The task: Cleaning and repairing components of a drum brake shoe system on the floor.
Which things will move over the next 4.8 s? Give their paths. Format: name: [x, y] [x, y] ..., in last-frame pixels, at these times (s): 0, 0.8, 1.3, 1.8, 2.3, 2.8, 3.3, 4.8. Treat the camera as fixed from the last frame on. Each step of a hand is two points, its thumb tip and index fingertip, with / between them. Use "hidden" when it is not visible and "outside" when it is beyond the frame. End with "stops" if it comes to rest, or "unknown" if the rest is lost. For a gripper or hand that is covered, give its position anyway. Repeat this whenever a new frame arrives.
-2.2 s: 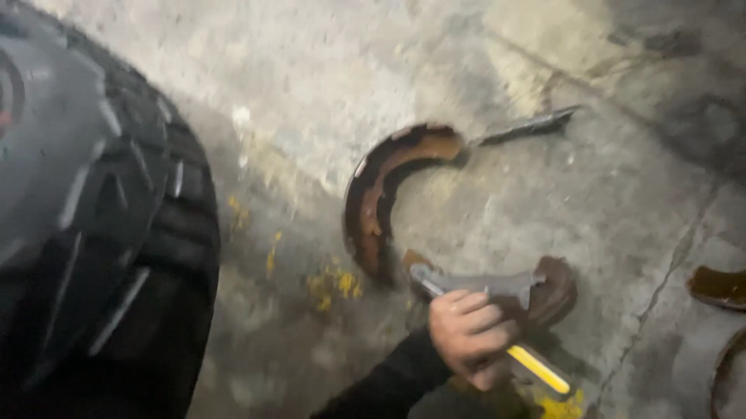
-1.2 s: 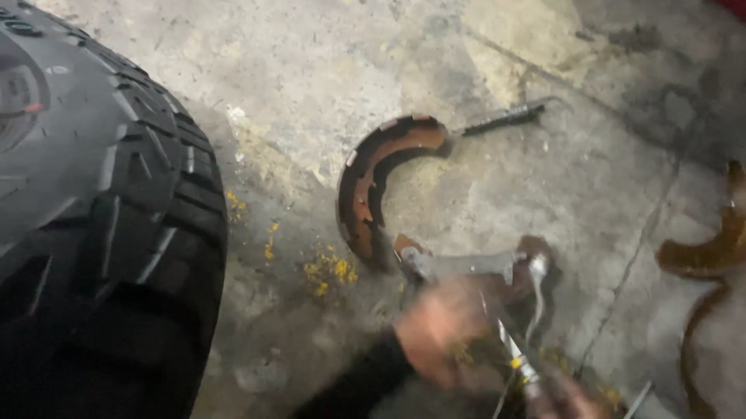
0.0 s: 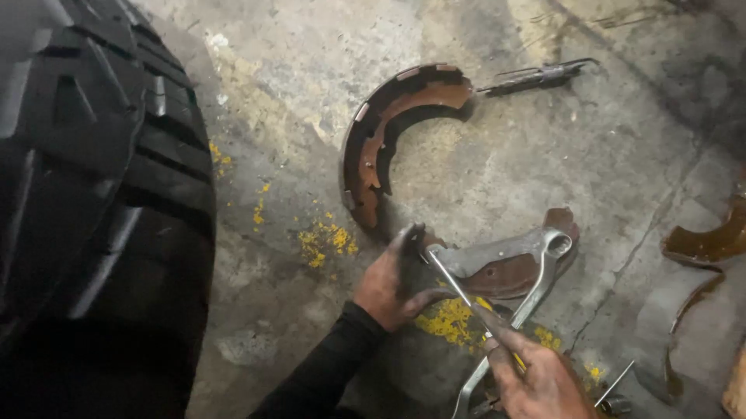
large yellow-handled flathead screwdriver: [495, 335] [494, 327] [571, 354] [531, 418] outside outside outside [572, 416]
rusty brake shoe with gray lever: [499, 263] [502, 262] [511, 271] [508, 268] [507, 259] [475, 266] [479, 280] [464, 293]
left hand: [443, 297]/[409, 223] [453, 288]/[413, 222] [462, 272]/[442, 218] [480, 258]/[441, 212] [504, 213]/[528, 175] [489, 285]/[526, 266] [520, 313]/[545, 272] [504, 312]/[530, 282]
right hand: [492, 349]/[486, 321] [503, 331]/[487, 304] [560, 370]/[566, 345] unknown

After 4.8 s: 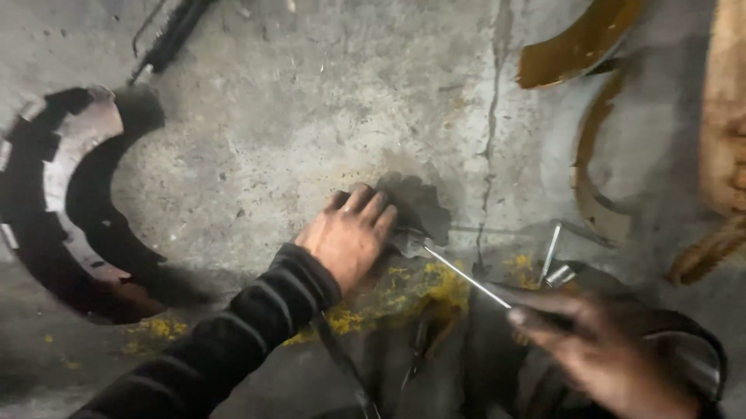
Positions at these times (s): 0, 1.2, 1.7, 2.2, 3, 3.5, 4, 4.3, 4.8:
large yellow-handled flathead screwdriver: [516, 312] [543, 372] [526, 377] [421, 348] [382, 330] [389, 309] [259, 348] [278, 393] [414, 406]
rusty brake shoe with gray lever: [356, 247] [332, 248] stops
long silver ring wrench: [338, 355] [338, 355] outside outside outside outside [482, 389] [497, 358] [504, 336]
left hand: [377, 259]/[387, 208] outside/[584, 375] [548, 409]/[565, 355] [442, 372]/[432, 334] [396, 347]/[380, 303] [407, 323]/[382, 281] [277, 354]/[265, 341] [301, 404]/[306, 375] outside/[421, 384]
right hand: [533, 335]/[518, 316] [602, 356]/[567, 340] unknown

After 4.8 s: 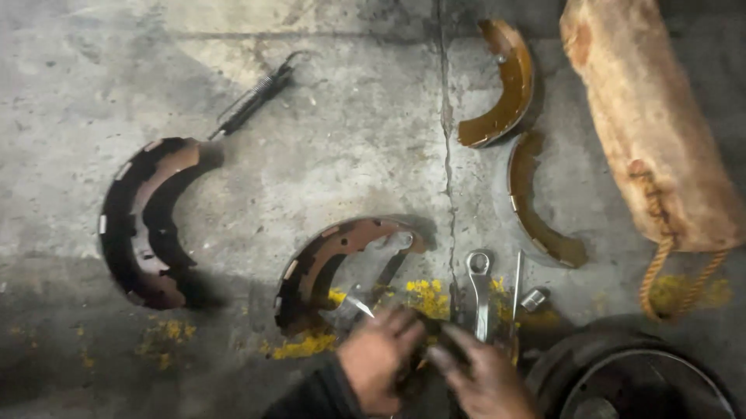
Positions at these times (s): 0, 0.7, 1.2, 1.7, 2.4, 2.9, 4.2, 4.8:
large yellow-handled flathead screwdriver: [410, 341] [497, 298] [502, 275] [498, 289] [540, 292] [506, 275] [408, 313] [347, 306]
rusty brake shoe with gray lever: [338, 250] [361, 248] [368, 247] [383, 241] [357, 262] [357, 275] [349, 293] [349, 293]
long silver ring wrench: [481, 326] [481, 326] [481, 326] [481, 326] [481, 326] [481, 326] [481, 326] [497, 349]
left hand: [393, 382]/[414, 317] [398, 243]/[366, 200] [389, 244]/[368, 198] [365, 244]/[373, 210] [371, 302]/[361, 253] [374, 310]/[380, 252] [432, 370]/[415, 296] [369, 298]/[371, 278]
right hand: [436, 355]/[435, 326] [509, 307]/[504, 293] [533, 301]/[508, 277] [494, 326]/[479, 297] [549, 302]/[532, 269] [507, 280]/[489, 266] [404, 351]/[413, 331] [488, 343]/[515, 319]

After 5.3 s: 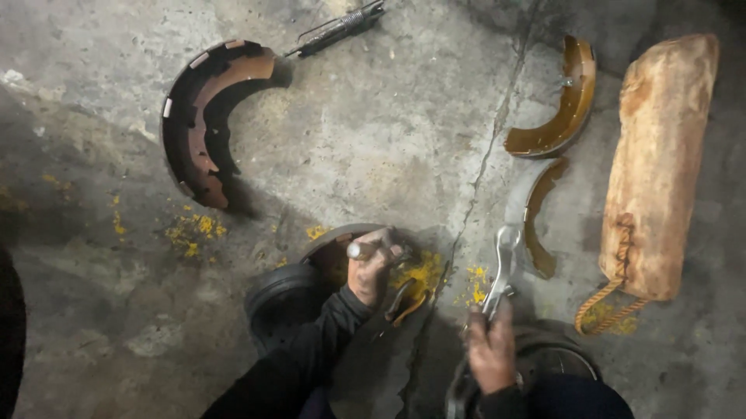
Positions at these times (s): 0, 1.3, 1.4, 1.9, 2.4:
large yellow-handled flathead screwdriver: [373, 250] [387, 259] [388, 264] [390, 244] [367, 253]
long silver ring wrench: [487, 317] [433, 291] [447, 287] [425, 263] [485, 257]
left hand: [396, 251]/[393, 253] [410, 264]/[401, 260] [415, 268]/[407, 260] [414, 257]/[415, 254] [392, 235]/[381, 255]
right hand: [469, 318]/[481, 301] [440, 313]/[356, 263] [442, 315]/[370, 265] [441, 303]/[385, 257] [489, 285]/[470, 233]

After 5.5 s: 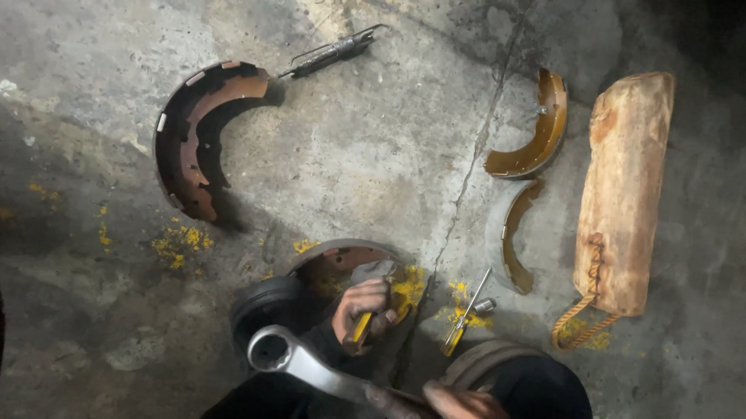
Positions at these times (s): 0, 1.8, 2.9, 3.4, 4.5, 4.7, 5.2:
large yellow-handled flathead screwdriver: [367, 312] [385, 300] [393, 367] [435, 339] [447, 296] [444, 305] [414, 307]
rusty brake shoe with gray lever: [340, 261] [340, 261] [340, 261] [340, 261] [358, 266] stops
long silver ring wrench: [420, 407] hidden [464, 260] [457, 234] stops
left hand: [389, 314]/[375, 307] [403, 320]/[398, 312] [382, 406]/[410, 381] [434, 357]/[450, 334] [369, 285]/[358, 238] stops

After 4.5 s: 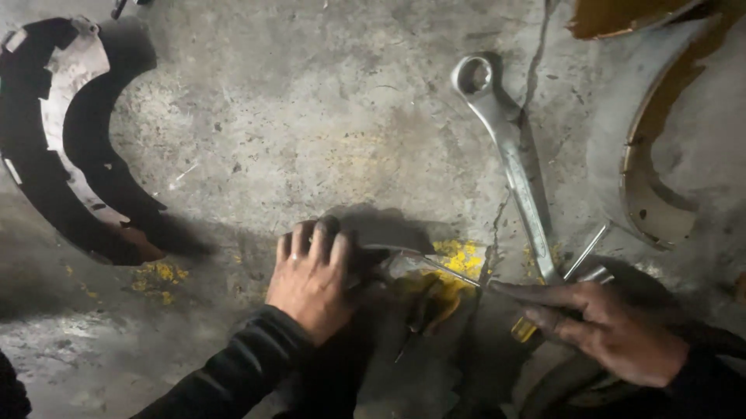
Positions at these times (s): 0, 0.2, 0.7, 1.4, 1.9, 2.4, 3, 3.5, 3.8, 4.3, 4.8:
large yellow-handled flathead screwdriver: [495, 291] [495, 300] [434, 321] [527, 323] [450, 365] outside [140, 387] [263, 291] [259, 324] [255, 335] [262, 323]
rusty brake shoe with gray lever: [356, 258] [360, 260] [348, 262] [320, 279] stops
long silver ring wrench: [522, 186] [522, 186] [522, 186] [522, 186] [522, 186] [522, 186] [522, 186] [522, 186] [520, 173] [319, 301] [204, 366]
left hand: [364, 293]/[341, 227] [367, 289]/[344, 233] [363, 292]/[335, 235] [451, 382]/[472, 332] [438, 399]/[448, 342] outside [153, 406]/[164, 352] [254, 282]/[264, 261] [253, 325]/[275, 308] [259, 343]/[271, 327] [267, 338]/[276, 314]
right hand: [539, 317]/[507, 292] [523, 334]/[514, 317] [433, 398]/[436, 377] [519, 333]/[502, 300] [477, 407]/[519, 321] [355, 301]/[368, 227] [411, 272]/[408, 235] [485, 257]/[507, 204] [511, 236]/[529, 197] [307, 381]/[314, 315] outside/[179, 353]

